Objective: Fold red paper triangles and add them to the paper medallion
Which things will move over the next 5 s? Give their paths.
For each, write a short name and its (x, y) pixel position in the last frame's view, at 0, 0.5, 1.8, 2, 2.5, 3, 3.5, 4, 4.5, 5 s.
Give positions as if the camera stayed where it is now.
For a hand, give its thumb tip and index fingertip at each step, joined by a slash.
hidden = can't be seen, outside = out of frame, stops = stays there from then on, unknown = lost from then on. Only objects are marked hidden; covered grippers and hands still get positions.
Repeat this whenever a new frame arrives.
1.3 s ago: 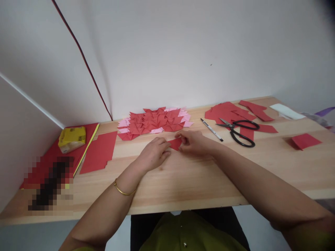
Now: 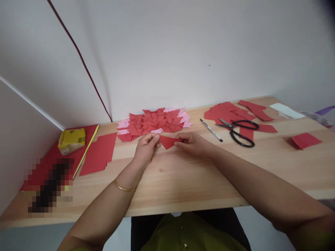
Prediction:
folded red paper triangle: (168, 142) (166, 140) (165, 138) (159, 133) (164, 136) (163, 136) (169, 138) (169, 142) (170, 145) (168, 143)
left hand: (160, 136)/(159, 141) (167, 143)/(166, 141) (162, 143)/(162, 140) (159, 139)/(155, 139) (166, 141)/(163, 138) (166, 142)/(164, 139) (167, 141)/(171, 140) (167, 141)/(166, 141) (169, 143)/(170, 144) (161, 137)/(160, 142)
right hand: (176, 144)/(179, 147) (176, 141)/(173, 143) (177, 143)/(168, 136) (176, 150)/(167, 147) (172, 154)/(165, 151) (172, 148)/(168, 144) (176, 137)/(174, 138) (174, 142)/(172, 141) (173, 143)/(173, 145) (175, 141)/(177, 143)

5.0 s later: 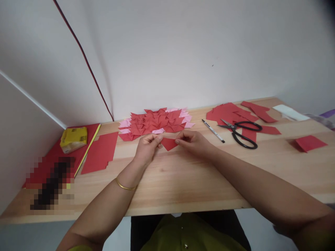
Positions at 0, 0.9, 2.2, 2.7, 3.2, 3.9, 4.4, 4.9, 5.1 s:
left hand: (163, 137)/(161, 142) (167, 140)/(167, 141) (160, 134)/(165, 135) (168, 143)/(165, 139) (172, 145)/(170, 146) (165, 139)/(164, 138) (171, 142)/(171, 144) (162, 136)/(163, 140) (164, 137)/(166, 141)
right hand: (176, 141)/(178, 143) (178, 140)/(178, 141) (178, 140)/(177, 142) (178, 139)/(174, 137) (176, 143)/(175, 144) (181, 141)/(180, 143) (180, 144)/(177, 146) (184, 141)/(184, 142) (181, 142)/(178, 141)

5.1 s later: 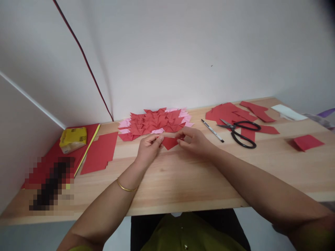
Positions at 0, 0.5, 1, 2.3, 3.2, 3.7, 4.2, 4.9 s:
folded red paper triangle: (169, 143) (171, 144) (168, 141) (162, 138) (168, 136) (171, 137) stops
left hand: (164, 137)/(166, 141) (168, 141)/(168, 144) (163, 137)/(162, 137) (169, 143)/(169, 142) (169, 146)/(166, 149) (173, 147)/(173, 144) (173, 147)/(173, 146) (170, 145)/(169, 144)
right hand: (181, 141)/(178, 141) (181, 143)/(180, 145) (183, 141)/(185, 143) (185, 138)/(185, 139) (181, 138)/(185, 140) (174, 146)/(173, 146) (176, 147)/(172, 151) (173, 146)/(168, 147)

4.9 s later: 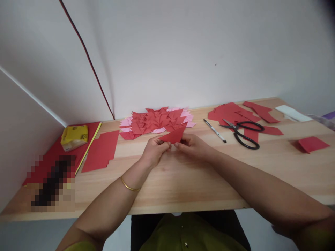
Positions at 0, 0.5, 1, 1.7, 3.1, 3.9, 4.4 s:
folded red paper triangle: (174, 135) (175, 135) (176, 136) (175, 142) (178, 146) stops
left hand: (172, 144)/(171, 144) (158, 134)/(156, 136) (166, 137)/(165, 136) (170, 140)/(172, 144) (178, 159)/(183, 155) (178, 161)/(182, 157) (178, 162)/(182, 156)

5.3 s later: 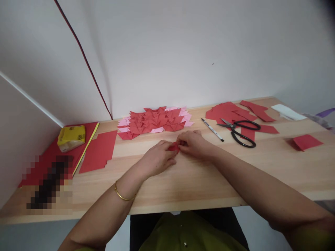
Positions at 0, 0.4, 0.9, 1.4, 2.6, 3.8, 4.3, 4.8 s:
folded red paper triangle: (174, 147) (173, 147) (172, 147) (172, 147) (173, 145) (168, 138) (168, 141) (172, 147)
left hand: (176, 161)/(178, 157) (164, 144)/(165, 145) (158, 143)/(158, 145) (160, 142)/(160, 141) (172, 143)/(173, 145) (166, 139)/(164, 141) (167, 139)/(166, 145) (170, 141)/(167, 147)
right hand: (180, 146)/(180, 147) (177, 151)/(180, 147) (177, 151)/(180, 147) (177, 151)/(179, 146) (177, 143)/(176, 145) (182, 139)/(185, 141) (178, 147)/(179, 146) (176, 145)/(179, 145)

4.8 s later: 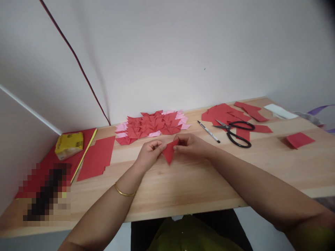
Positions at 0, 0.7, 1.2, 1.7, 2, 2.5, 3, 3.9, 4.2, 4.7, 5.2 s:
folded red paper triangle: (169, 151) (166, 141) (166, 146) (165, 142) (163, 141) (163, 140) (173, 150) (164, 146) (164, 146) (168, 149) (166, 144)
left hand: (167, 145)/(165, 151) (168, 148)/(166, 146) (166, 144)/(164, 144) (156, 137)/(158, 138) (167, 146)/(167, 143) (164, 142)/(162, 143) (170, 151)/(171, 141) (170, 146)/(171, 148) (169, 146)/(171, 148) (170, 147)/(170, 148) (162, 141)/(161, 143)
right hand: (174, 149)/(176, 149) (175, 144)/(178, 145) (176, 143)/(178, 145) (176, 141)/(181, 142) (176, 142)/(179, 143) (176, 144)/(178, 145) (175, 141)/(172, 138) (174, 144)/(175, 147) (175, 143)/(174, 146) (174, 147)/(172, 148) (183, 140)/(183, 140)

